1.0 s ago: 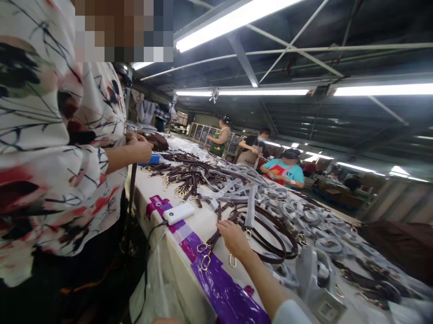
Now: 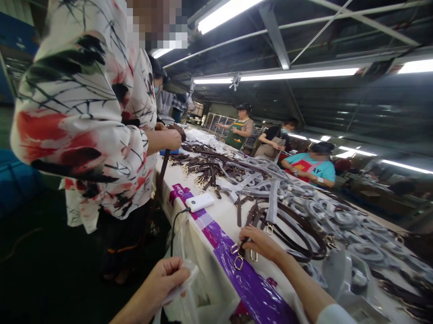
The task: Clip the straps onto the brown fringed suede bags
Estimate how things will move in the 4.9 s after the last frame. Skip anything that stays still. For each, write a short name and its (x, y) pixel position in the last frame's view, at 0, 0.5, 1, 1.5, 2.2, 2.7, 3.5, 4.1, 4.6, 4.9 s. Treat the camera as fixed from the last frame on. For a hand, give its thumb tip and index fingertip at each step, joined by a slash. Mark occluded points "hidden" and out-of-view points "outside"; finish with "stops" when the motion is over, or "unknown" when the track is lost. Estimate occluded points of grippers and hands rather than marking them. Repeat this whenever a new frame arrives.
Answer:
brown strap with gold clasps: (252, 223) (254, 269) (264, 292) hidden hidden hidden hidden hidden hidden hidden
translucent plastic strap sleeve: (183, 279) (189, 285) (190, 299) (192, 298) (196, 313) (207, 314) (204, 274) (194, 296) (205, 291) (206, 303)
left hand: (195, 267)/(183, 280) (204, 271)/(194, 292) (200, 283)/(195, 301) (204, 288)/(198, 303) (209, 303)/(197, 304) (215, 311)/(208, 314) (209, 262)/(206, 278) (210, 280)/(202, 296) (216, 302)/(205, 293) unknown
right hand: (245, 243)/(242, 244) (222, 255)/(218, 259) (230, 261)/(226, 266) (230, 265)/(227, 272) (247, 274)/(241, 277) (238, 284)/(232, 289) (259, 261)/(255, 268) (254, 282)/(251, 288) (247, 275)/(248, 284) unknown

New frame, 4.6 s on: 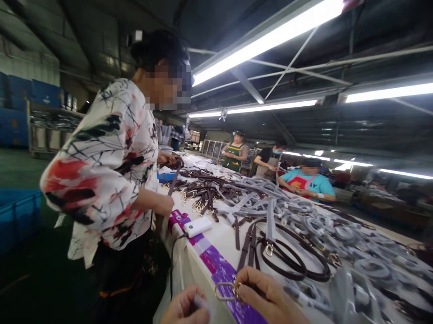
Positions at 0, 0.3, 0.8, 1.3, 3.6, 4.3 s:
brown strap with gold clasps: (249, 290) (251, 297) (254, 311) (253, 307) (206, 308) (217, 313)
translucent plastic strap sleeve: (201, 304) (202, 315) outside outside hidden outside

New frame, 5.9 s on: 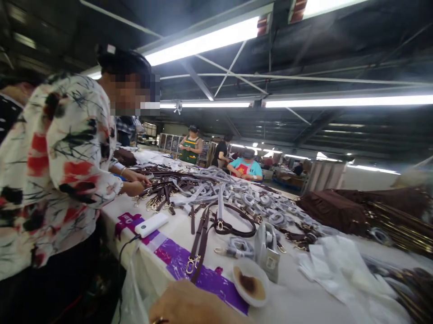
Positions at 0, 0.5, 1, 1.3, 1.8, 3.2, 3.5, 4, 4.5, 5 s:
brown strap with gold clasps: (193, 281) outside (158, 300) (163, 293) (164, 296) outside (141, 271) (129, 289) (140, 242) (127, 295)
right hand: outside outside (156, 300)/(157, 313) (159, 296)/(161, 307) (165, 290)/(172, 298) outside (177, 249)/(187, 258) (132, 285)/(149, 287) (169, 222)/(184, 226) (108, 291)/(136, 285)

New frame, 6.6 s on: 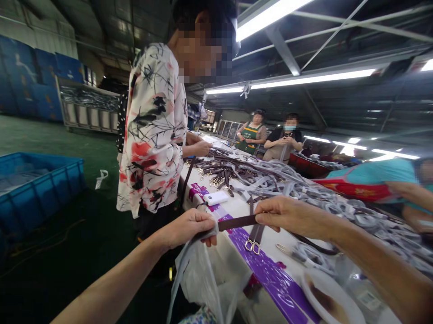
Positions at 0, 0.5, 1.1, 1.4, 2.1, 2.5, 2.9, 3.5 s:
brown strap with gold clasps: (227, 224) (220, 247) (265, 254) (262, 233) (259, 207) (263, 219) hidden hidden
translucent plastic strap sleeve: (180, 268) (209, 267) (265, 254) (262, 233) (259, 207) (263, 219) hidden hidden
left hand: (222, 223)/(217, 242) (252, 224)/(242, 240) (256, 311)/(266, 285) unknown
right hand: (254, 221)/(263, 231) (240, 215)/(234, 214) (296, 208)/(280, 224) unknown

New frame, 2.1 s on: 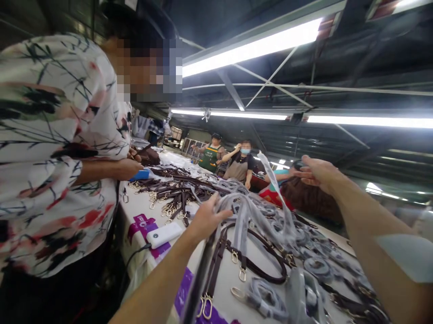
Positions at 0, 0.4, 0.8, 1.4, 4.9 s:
brown strap with gold clasps: (210, 248) (217, 259) hidden hidden hidden
translucent plastic strap sleeve: (210, 248) (217, 259) hidden hidden hidden
roll of clear tape: outside outside outside outside (326, 212)
brown fringed suede bag: hidden hidden (209, 269) (213, 278) hidden
left hand: (228, 213)/(223, 200) (209, 262)/(212, 253) (193, 285)/(197, 285) (194, 298)/(199, 285) unknown
right hand: (294, 157)/(289, 159) (286, 276)/(279, 273) unknown

